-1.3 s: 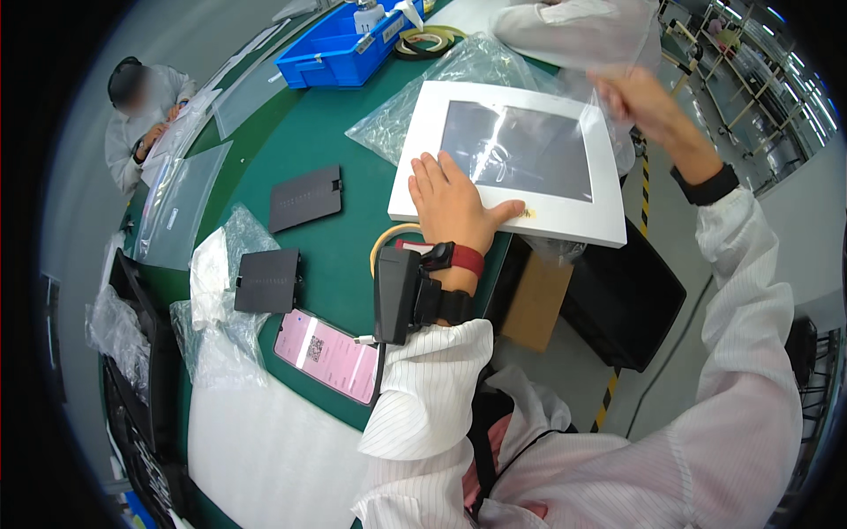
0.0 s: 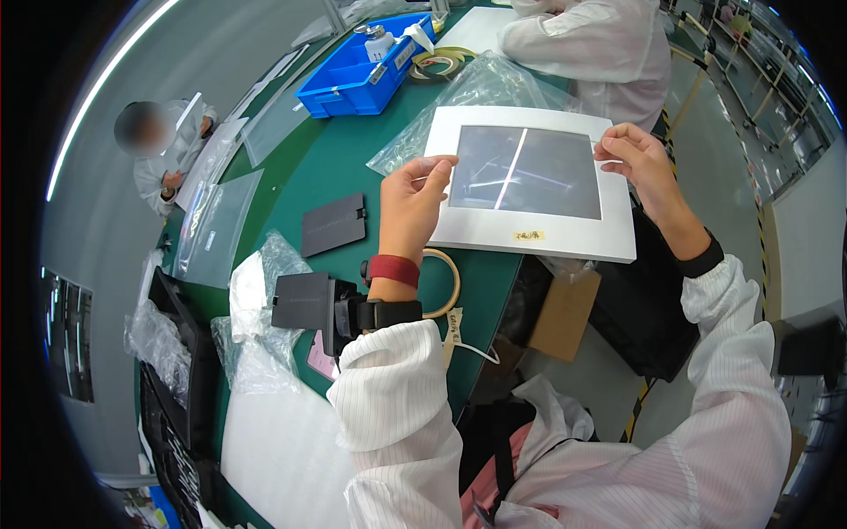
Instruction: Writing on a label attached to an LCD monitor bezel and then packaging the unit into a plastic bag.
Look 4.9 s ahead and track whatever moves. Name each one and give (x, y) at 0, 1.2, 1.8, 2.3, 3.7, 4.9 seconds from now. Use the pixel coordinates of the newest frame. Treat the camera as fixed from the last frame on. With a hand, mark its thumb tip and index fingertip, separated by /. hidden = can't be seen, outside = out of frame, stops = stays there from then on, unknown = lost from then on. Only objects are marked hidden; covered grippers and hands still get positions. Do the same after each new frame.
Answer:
white-framed LCD monitor: (527, 179) (527, 179) (527, 179) (527, 179) (690, 271) (539, 139)
clear screen protective film: (527, 169) (527, 168) (526, 169) (522, 169) (698, 270) hidden
large clear plastic bag: (474, 98) (474, 98) (474, 98) (474, 98) (501, 141) (504, 145)
left hand: (445, 162)/(449, 157) (451, 177)/(449, 174) (450, 183)/(437, 167) (476, 189)/(465, 163) (594, 199)/(600, 180) (676, 231)/(686, 222)
right hand: (608, 136)/(602, 142) (604, 168)/(605, 170) (604, 160)/(608, 153) (559, 173)/(560, 139) (754, 317)/(738, 312) (654, 179)/(640, 162)

